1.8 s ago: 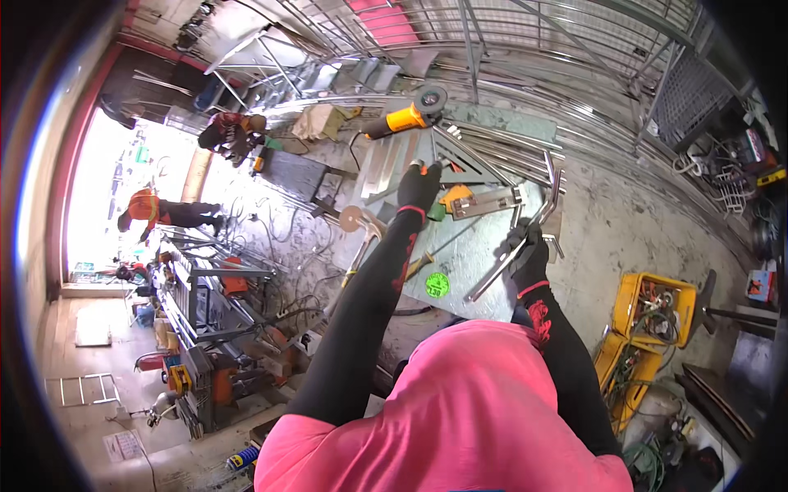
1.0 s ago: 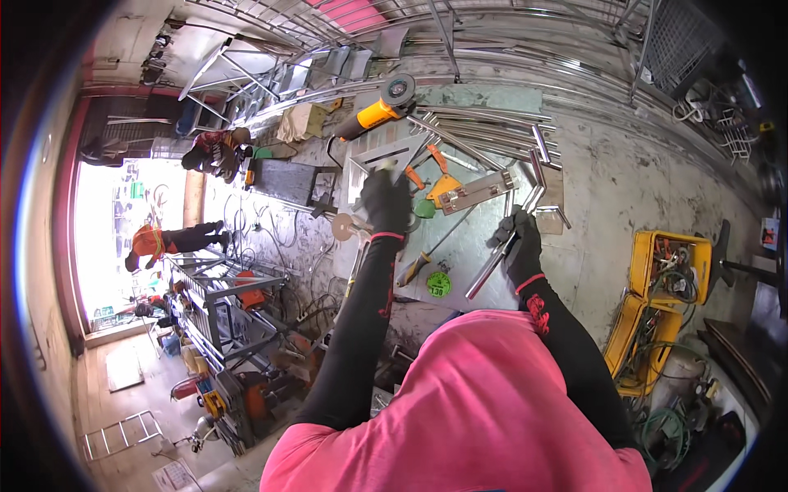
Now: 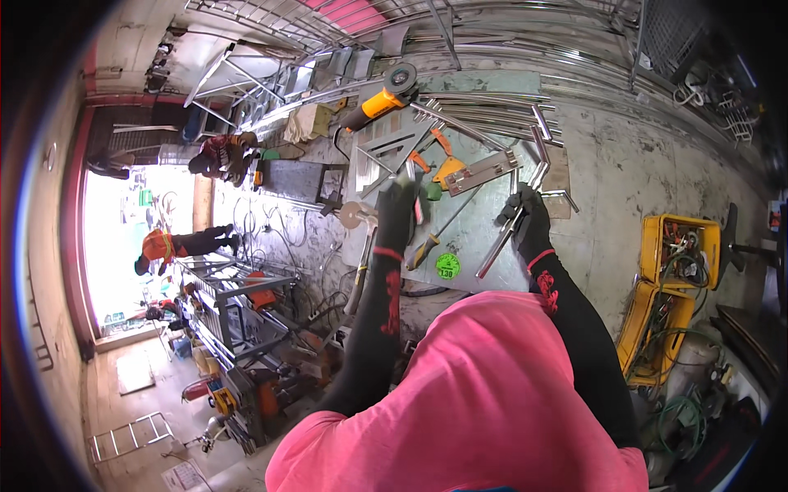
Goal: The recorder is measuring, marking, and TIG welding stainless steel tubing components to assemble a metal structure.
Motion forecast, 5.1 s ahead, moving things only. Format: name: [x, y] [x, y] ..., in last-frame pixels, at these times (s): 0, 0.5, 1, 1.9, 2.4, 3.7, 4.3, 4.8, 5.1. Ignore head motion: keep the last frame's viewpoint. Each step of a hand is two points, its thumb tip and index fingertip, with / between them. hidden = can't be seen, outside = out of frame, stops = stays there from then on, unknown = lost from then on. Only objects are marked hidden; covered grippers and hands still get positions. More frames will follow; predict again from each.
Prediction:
bent stainless steel tubing: [522, 207] [528, 204] [525, 205] [525, 215] [492, 195] [511, 183] [513, 172] stops
white marker pen: [415, 194] [429, 234] [443, 251] hidden hidden [473, 302] [485, 296] [486, 274] [437, 253]
left hand: [415, 189]/[422, 187] [421, 222]/[433, 221] [442, 232]/[452, 230] [462, 257]/[467, 266] [499, 266]/[496, 283] [468, 278]/[487, 282] [478, 271]/[484, 254] [486, 275]/[487, 247] [452, 258]/[472, 251]
right hand: [526, 191]/[521, 195] [529, 185]/[518, 191] [533, 183]/[521, 185] [526, 187]/[515, 194] [501, 174]/[485, 185] [501, 169]/[499, 183] [499, 161]/[493, 165] [497, 180]/[498, 171] [498, 178]/[498, 170]

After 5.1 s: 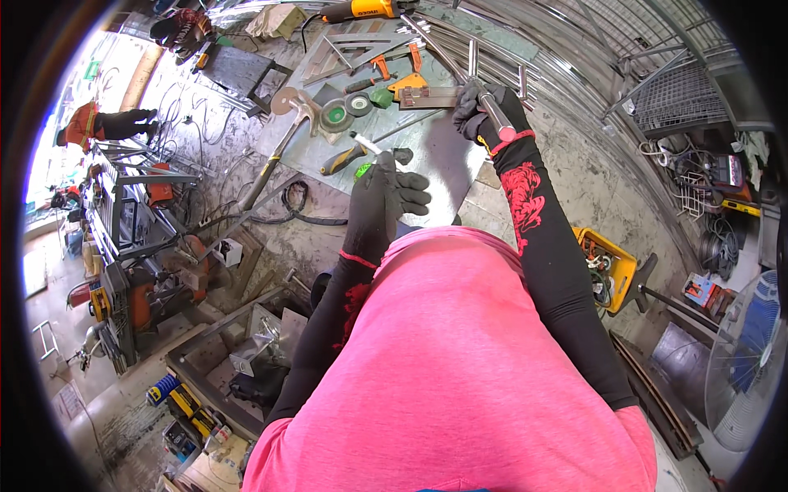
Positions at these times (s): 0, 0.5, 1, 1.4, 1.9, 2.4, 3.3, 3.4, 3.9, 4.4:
white marker pen: [372, 148] [373, 153] [380, 133] [409, 129] [414, 148] [414, 148] [412, 142] [405, 143] [414, 152] [415, 153]
left hand: [388, 157]/[410, 161] [391, 161]/[406, 156] [404, 135]/[418, 135] [429, 153]/[437, 168] [443, 172]/[445, 166] [446, 180]/[455, 162] [439, 174]/[451, 159] [436, 176]/[443, 165] [441, 179]/[448, 167] [438, 182]/[451, 164]
right hand: [466, 103]/[468, 96] [468, 98]/[470, 92] [486, 74]/[469, 87] [501, 76]/[483, 90] [500, 79]/[479, 91] [496, 85]/[468, 79] [495, 97]/[471, 88] [492, 88]/[472, 88] [498, 81]/[472, 90] [502, 80]/[473, 82]

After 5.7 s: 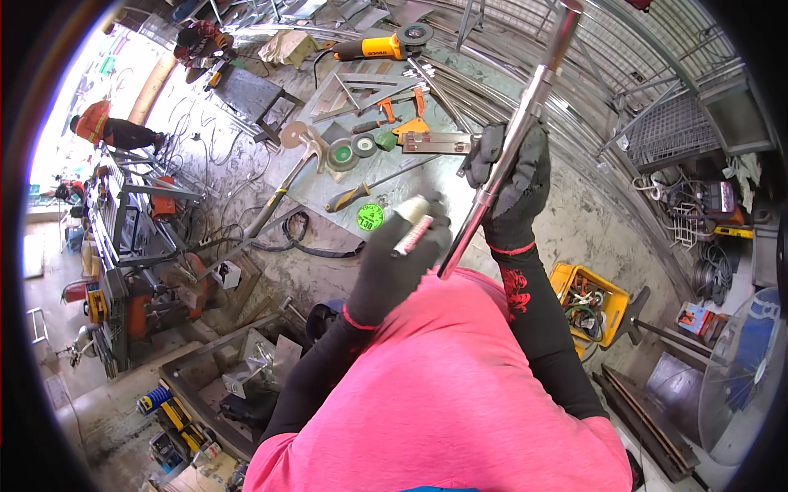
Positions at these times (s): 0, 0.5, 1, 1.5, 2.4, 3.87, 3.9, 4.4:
bent stainless steel tubing: [513, 138] [478, 184] [445, 218] [446, 219] [454, 224] [449, 236] stops
white marker pen: [414, 235] [368, 243] [358, 247] [360, 248] [383, 241] hidden hidden [359, 149]
left hand: [434, 240]/[430, 210] [382, 235]/[386, 213] [369, 238]/[376, 220] [367, 233]/[377, 215] [402, 233]/[401, 215] [370, 179]/[364, 184] [371, 177]/[366, 183] [381, 172]/[376, 177]
right hand: [541, 135]/[508, 136] [489, 191]/[477, 169] [449, 224]/[440, 237] [481, 225]/[486, 207] [479, 222]/[481, 210] [416, 171]/[418, 164] [414, 171]/[417, 164] [430, 166]/[435, 164]

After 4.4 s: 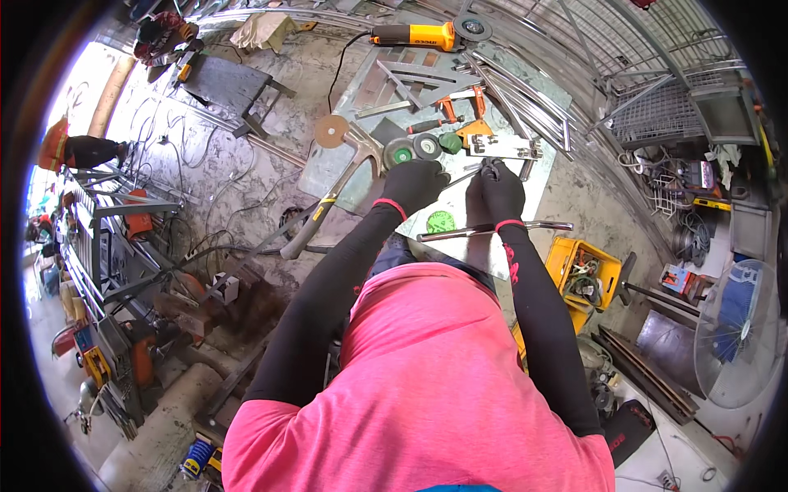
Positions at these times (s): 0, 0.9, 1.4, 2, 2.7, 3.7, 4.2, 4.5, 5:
white marker pen: [472, 167] [449, 178] stops
claw hammer with black and yellow grip: [329, 199] [329, 199] [329, 199] [332, 197] [323, 225] [320, 258] [335, 177] [342, 172] [335, 189]
steel try square: hidden hidden hidden hidden hidden [389, 157] [492, 174] [546, 241] [547, 234]
left hand: [445, 177]/[434, 181] [365, 125]/[353, 126] [408, 191]/[399, 186] [350, 191]/[336, 180] [330, 234]/[324, 226] [325, 256]/[319, 245] [347, 170]/[339, 168] [356, 166]/[344, 160] [479, 231]/[492, 215]
right hand: [487, 169]/[487, 165] [516, 224]/[518, 211] [508, 267]/[508, 262] [507, 263]/[511, 261] [370, 176]/[371, 145] [382, 137]/[379, 123] [501, 146]/[487, 130] [559, 223]/[546, 200] [549, 216]/[515, 205]

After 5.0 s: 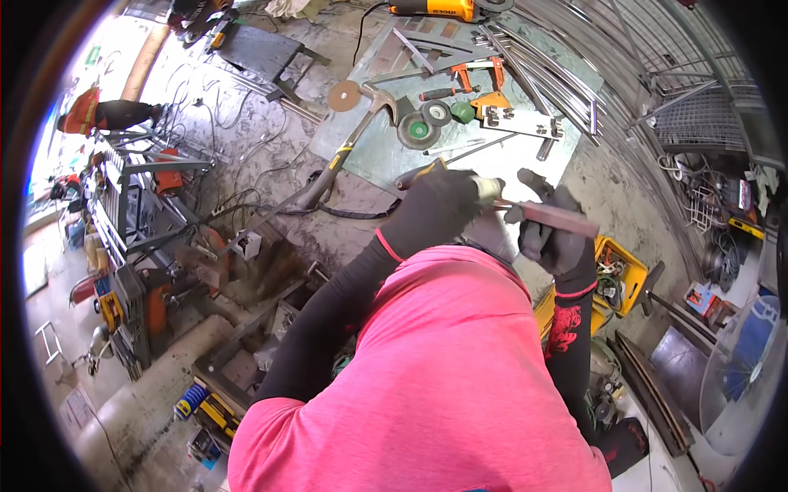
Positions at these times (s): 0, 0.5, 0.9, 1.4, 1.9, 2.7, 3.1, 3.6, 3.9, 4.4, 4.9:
bent stainless steel tubing: [505, 204] [505, 204] [504, 203] [514, 203] [515, 192] [517, 191] [516, 187] [506, 188] stops
steel try square: [550, 216] [538, 244] [585, 249] [567, 193] [572, 196] [557, 206] [536, 201] [554, 200] [553, 208] [559, 214] [551, 217]
left hand: [475, 204]/[491, 189] [485, 265]/[484, 253] [451, 214]/[455, 201] [459, 204]/[460, 194] [459, 207]/[457, 203] [462, 205]/[463, 190] [462, 207]/[463, 190] [458, 207]/[458, 189] stops
right hand: [553, 196]/[519, 181] [519, 251]/[503, 245] [580, 239]/[564, 241] [582, 195]/[572, 202] [559, 190]/[552, 183] [536, 209]/[530, 201] [512, 212]/[513, 211] [563, 198]/[545, 191] [568, 195]/[554, 195] [577, 203]/[563, 206] [581, 207]/[565, 203]

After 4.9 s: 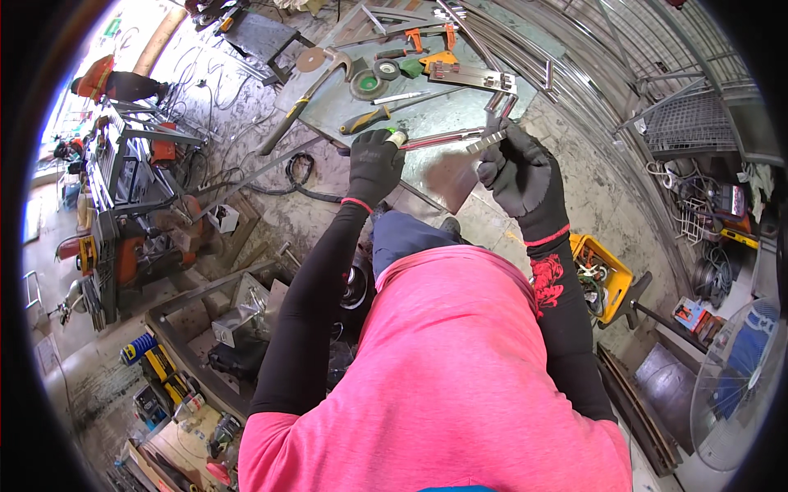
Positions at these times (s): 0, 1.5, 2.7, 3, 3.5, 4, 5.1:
steel try square: [486, 141] [547, 135] [539, 165] [539, 169] [535, 171] [528, 178] [524, 158]
left hand: [401, 154]/[402, 136] [401, 153]/[401, 139] [526, 159]/[524, 168] [524, 168]/[521, 172] [524, 172]/[527, 165] [514, 166]/[522, 150] [406, 170]/[397, 149]
right hand: [521, 131]/[501, 125] [578, 139]/[566, 123] [559, 170]/[550, 165] [560, 172]/[550, 165] [557, 173]/[546, 165] [555, 174]/[537, 156] [493, 176]/[490, 167]

